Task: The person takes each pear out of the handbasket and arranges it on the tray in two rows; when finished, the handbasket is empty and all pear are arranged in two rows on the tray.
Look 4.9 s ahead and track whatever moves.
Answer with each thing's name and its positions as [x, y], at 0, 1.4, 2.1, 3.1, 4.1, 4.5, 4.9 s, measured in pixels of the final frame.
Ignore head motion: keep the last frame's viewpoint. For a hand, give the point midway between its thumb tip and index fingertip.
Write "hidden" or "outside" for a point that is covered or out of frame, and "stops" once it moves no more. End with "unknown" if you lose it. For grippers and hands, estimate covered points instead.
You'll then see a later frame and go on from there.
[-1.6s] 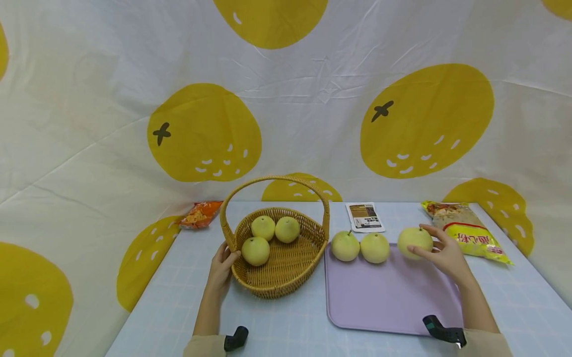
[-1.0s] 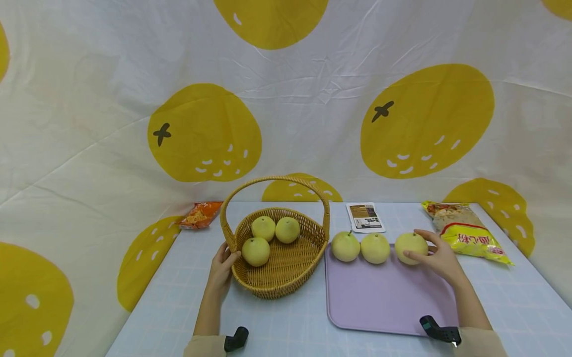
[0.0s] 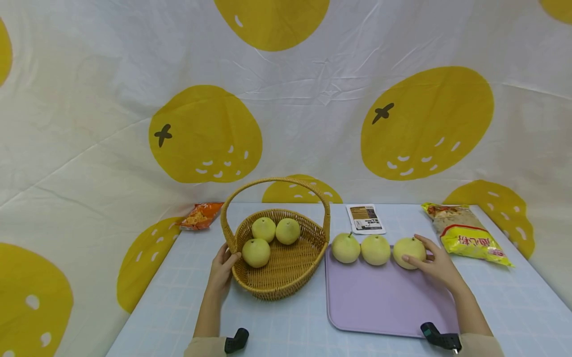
right hand: [412, 247] [380, 236] [343, 245] [292, 250] [264, 247] [259, 249] [258, 256]

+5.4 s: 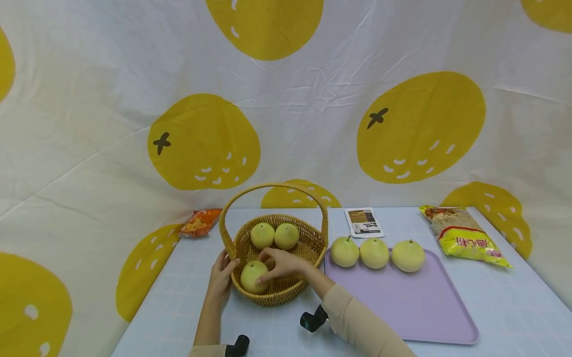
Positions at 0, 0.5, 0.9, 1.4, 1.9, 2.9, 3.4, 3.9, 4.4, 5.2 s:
pale yellow pear: [255, 277] [258, 279] [261, 277] [266, 267] [290, 256] [341, 267] [346, 281] [351, 294] [350, 300] [347, 307]
right hand: [256, 273] [249, 279] [250, 275] [259, 264] [286, 253] [340, 263] [346, 277] [350, 289] [349, 295] [347, 303]

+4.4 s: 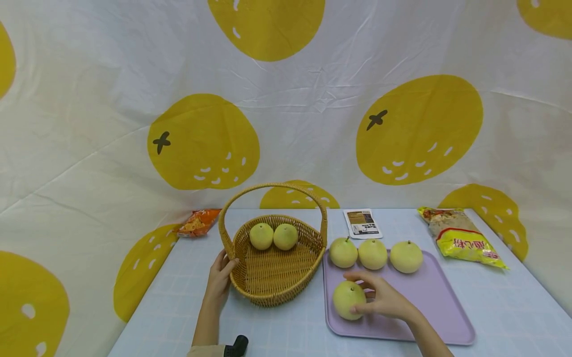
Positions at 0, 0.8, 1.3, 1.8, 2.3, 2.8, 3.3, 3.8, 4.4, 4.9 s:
pale yellow pear: [261, 236] [261, 236] [261, 236] [261, 236] [261, 236] [261, 236] [261, 236] [260, 237] [257, 246] [256, 253]
right hand: [348, 295] [346, 303] [341, 277] [315, 251] [281, 238] [267, 230] [261, 226] [251, 233] [254, 248] [254, 253]

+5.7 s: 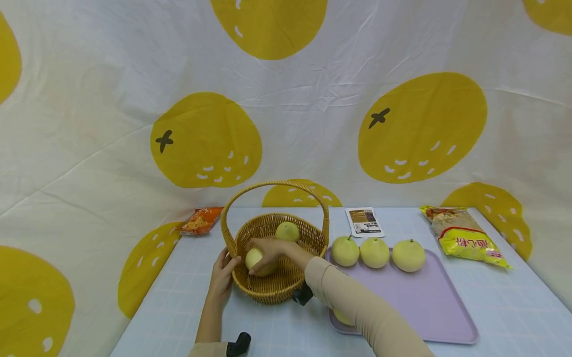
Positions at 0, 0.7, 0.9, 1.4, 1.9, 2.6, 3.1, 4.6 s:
pale yellow pear: [259, 262] [262, 260] [265, 261] [266, 262] [264, 262] [263, 254] [277, 243] [361, 248]
right hand: [247, 265] [250, 265] [250, 262] [252, 266] [251, 263] [255, 256] [268, 243] [356, 246]

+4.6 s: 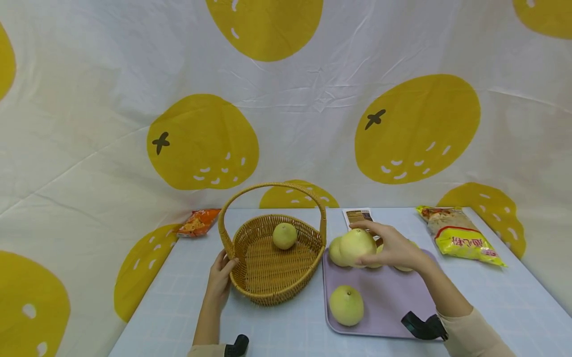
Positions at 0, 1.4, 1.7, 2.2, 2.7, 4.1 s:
pale yellow pear: [357, 248] [386, 303] [386, 307] [386, 314] stops
right hand: [353, 246] [386, 304] [388, 309] [389, 314] [380, 295] [302, 235]

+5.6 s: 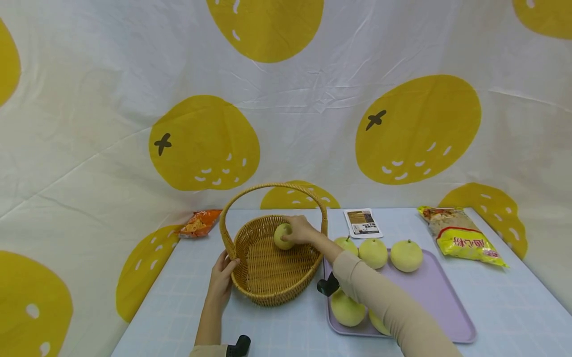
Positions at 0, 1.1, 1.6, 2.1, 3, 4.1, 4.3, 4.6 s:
pale yellow pear: [285, 236] [282, 248] [281, 250] [278, 251] [287, 250] [327, 246] [337, 246] [355, 247]
right hand: [279, 231] [276, 244] [277, 249] [274, 250] [282, 249] [325, 244] [335, 243] [355, 245]

